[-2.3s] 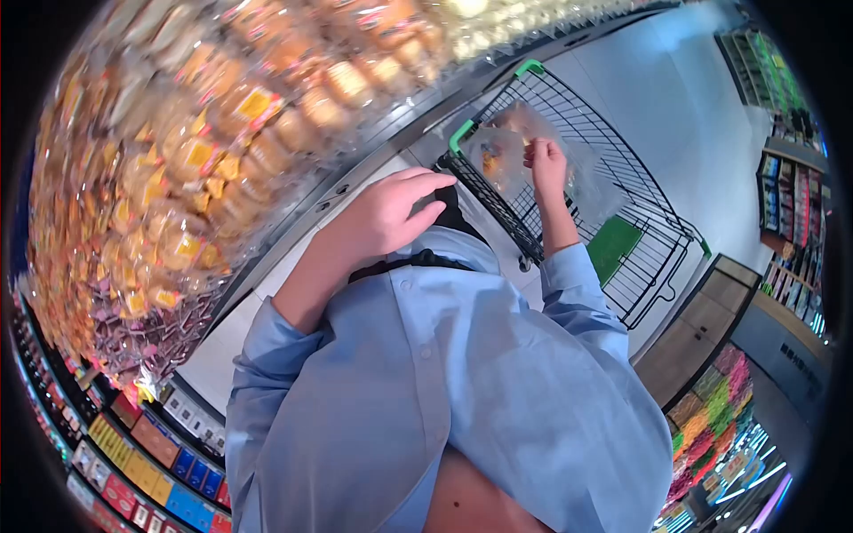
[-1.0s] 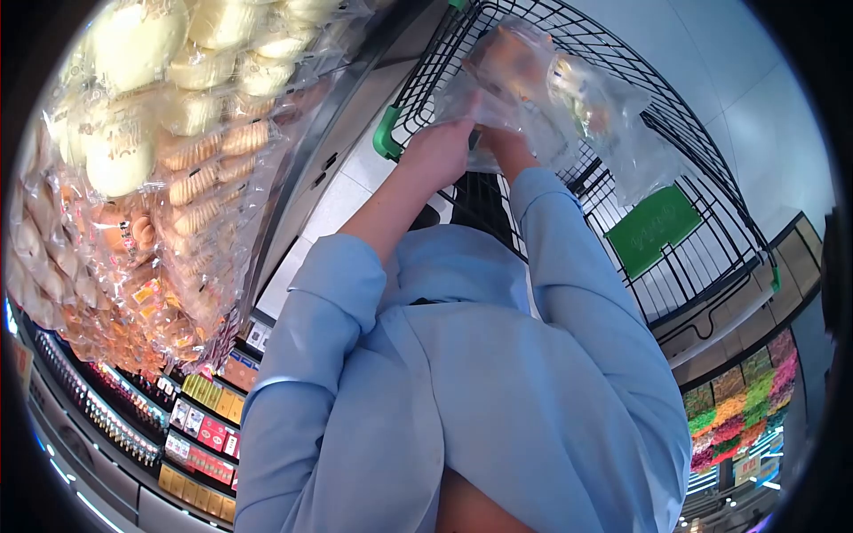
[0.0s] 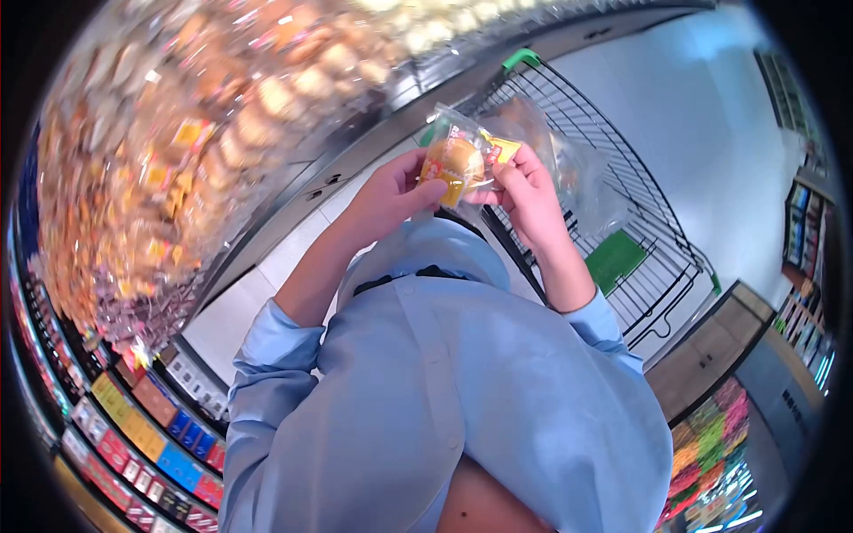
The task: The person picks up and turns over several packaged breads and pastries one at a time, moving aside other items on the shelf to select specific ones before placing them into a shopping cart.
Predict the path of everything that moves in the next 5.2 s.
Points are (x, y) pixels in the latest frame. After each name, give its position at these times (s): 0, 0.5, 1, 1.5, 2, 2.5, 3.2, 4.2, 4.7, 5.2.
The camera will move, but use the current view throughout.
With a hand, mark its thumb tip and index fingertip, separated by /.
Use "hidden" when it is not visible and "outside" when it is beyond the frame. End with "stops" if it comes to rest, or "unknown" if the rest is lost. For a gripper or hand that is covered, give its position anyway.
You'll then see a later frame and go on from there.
wrapped round pastry with yellow label: (458, 160) (268, 268) (217, 308) (239, 299) (246, 296) (229, 296) (204, 221) (178, 199) (175, 199) (170, 195)
left hand: (445, 184)/(447, 160) (239, 314)/(249, 282) (222, 351)/(193, 339) (220, 347)/(213, 316) (203, 347)/(189, 312) (198, 317)/(203, 302) (182, 277)/(143, 266) (163, 250)/(134, 242) (170, 234)/(135, 221) (198, 286)/(174, 269)
right hand: (495, 161)/(488, 155) (257, 279)/(250, 263) (212, 337)/(210, 309) (218, 309)/(213, 292) (227, 303)/(215, 307) (209, 295)/(213, 295) (178, 225)/(188, 217) (164, 206)/(170, 179) (174, 202)/(169, 192) (235, 194)/(233, 188)

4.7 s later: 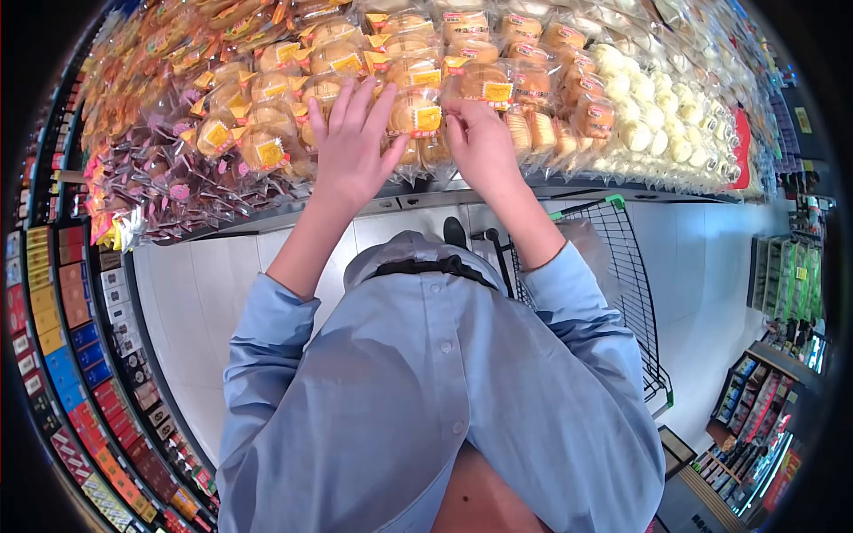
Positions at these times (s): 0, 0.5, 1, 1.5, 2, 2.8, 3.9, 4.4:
clear plastic bag of pastries: (584, 244) (584, 244) (584, 244) (578, 247) (573, 247) (602, 249) (629, 249) (629, 249)
wrapped round pastry with yellow label: hidden hidden hidden hidden hidden (573, 244) (577, 194) (581, 214)
left hand: (401, 136)/(390, 88) (427, 207)/(446, 172) (505, 272)/(521, 259) (580, 269)/(586, 265) (559, 264)/(561, 250) (564, 253)/(578, 228) (548, 240)/(578, 196) (554, 202)/(551, 187)
right hand: (454, 121)/(452, 108) (519, 172)/(511, 165) (570, 262)/(567, 260) (559, 248)/(555, 247) (549, 244)/(547, 243) (579, 244)/(581, 247) (613, 198)/(581, 171) (615, 210)/(588, 186)

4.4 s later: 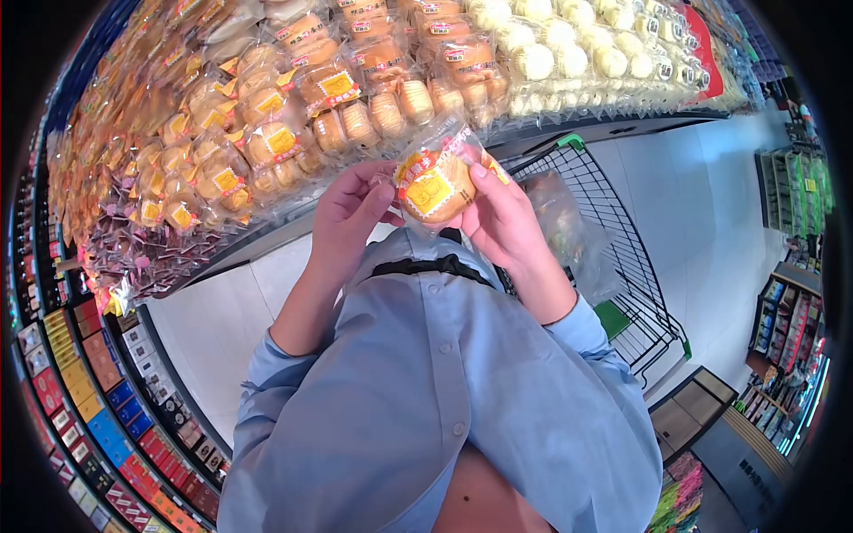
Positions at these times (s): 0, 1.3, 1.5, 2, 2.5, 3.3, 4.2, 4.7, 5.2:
wrapped round pastry with yellow label: (439, 183) (410, 180) (404, 176) (352, 116) (336, 115) stops
left hand: (387, 184)/(394, 165) (371, 193)/(372, 175) (366, 198)/(361, 173) (321, 148)/(279, 113) (310, 138)/(278, 113) (339, 138)/(297, 98) (418, 219)/(429, 196) (525, 232)/(537, 220) (530, 226)/(526, 222)
right hand: (482, 163)/(450, 145) (431, 184)/(421, 157) (418, 170)/(409, 151) (359, 112)/(368, 83) (347, 110)/(362, 79) (364, 121)/(367, 105) (541, 190)/(536, 205) (544, 224)/(535, 224) (525, 219)/(520, 217)

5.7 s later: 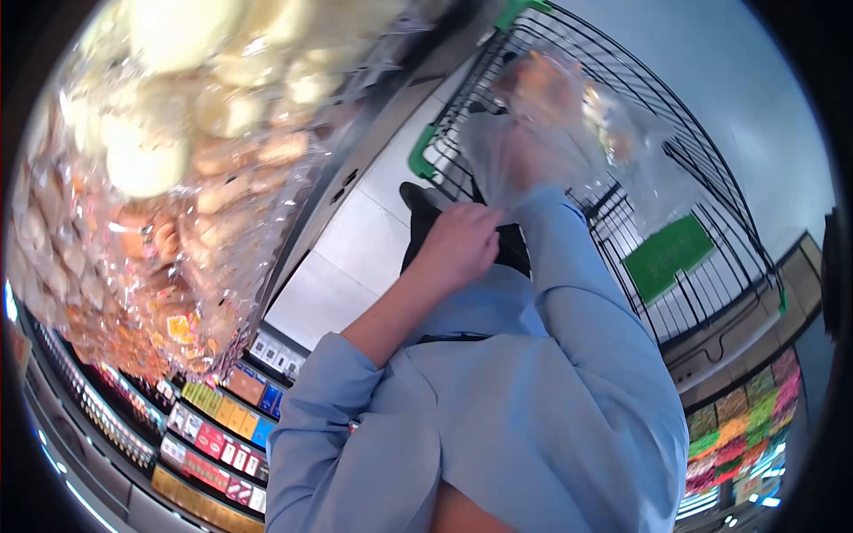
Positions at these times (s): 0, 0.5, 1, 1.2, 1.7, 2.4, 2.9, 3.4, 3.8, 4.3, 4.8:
clear plastic bag of pastries: (530, 127) (473, 168) (335, 390) (247, 531) stops
wrapped orange cake with red logo: hidden hidden (531, 200) (461, 269) (244, 358) (266, 361) (258, 357) (227, 359) (248, 361) (237, 341) (223, 314)
left hand: (493, 234)/(501, 211) (471, 216)/(462, 200) (448, 233)/(453, 200) (349, 310)/(355, 266) (236, 399)/(227, 370) (237, 403)/(237, 379) (245, 409)/(233, 377) (238, 416)/(204, 397) (244, 418)/(223, 384) (239, 398)/(214, 380) (214, 383)/(173, 388)
right hand: (513, 141)/(520, 137) (480, 163)/(485, 134) (506, 224)/(528, 168) (427, 316)/(439, 238) (204, 418)/(203, 382) (221, 398)/(227, 377) (224, 399)/(226, 370) (238, 422)/(205, 376) (210, 416)/(211, 383) (231, 399)/(221, 345) (216, 384)/(188, 337)

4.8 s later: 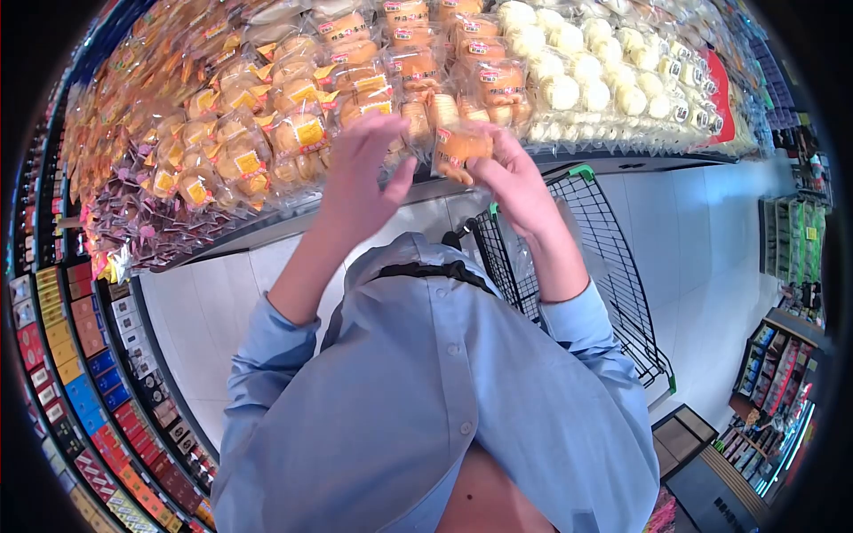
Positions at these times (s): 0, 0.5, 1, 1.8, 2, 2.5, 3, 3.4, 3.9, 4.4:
wrapped orange cake with red logo: (461, 149) (438, 99) (440, 92) (429, 97) stops
left hand: (409, 165)/(403, 118) (432, 123)/(443, 66) (434, 107)/(441, 58) (449, 45)/(445, 40) (455, 46)/(450, 35) (437, 114)/(435, 57) (451, 143)/(456, 90) (487, 242)/(497, 223) (540, 254)/(550, 236) (498, 237)/(501, 216)
right hand: (470, 160)/(467, 127) (470, 108)/(486, 90) (478, 112)/(486, 100) (447, 119)/(464, 87) (448, 118)/(462, 88) (467, 123)/(476, 96) (507, 161)/(505, 153) (530, 265)/(531, 269) (517, 253)/(522, 254) (499, 246)/(504, 248)

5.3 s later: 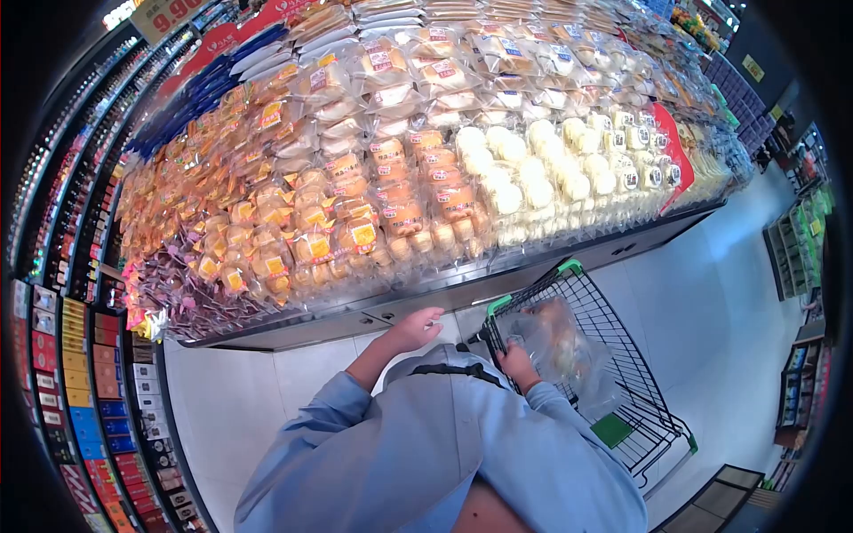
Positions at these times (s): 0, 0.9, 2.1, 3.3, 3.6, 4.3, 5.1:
black wire shopping cart with green trim: (586, 373) (566, 397) (571, 405) (624, 387) (601, 387) (579, 412) (625, 432)
left hand: (441, 327)/(442, 312) (373, 360)/(377, 347) (384, 362)/(387, 352) (502, 362)/(522, 343) (497, 367)/(516, 348) (470, 398)/(490, 378) (497, 400)/(518, 377)
right hand: (497, 351)/(509, 340) (508, 382)/(521, 379) (517, 389)/(522, 383) (532, 395)/(535, 384) (524, 400)/(526, 388) (512, 425)/(523, 414) (542, 437)/(547, 437)

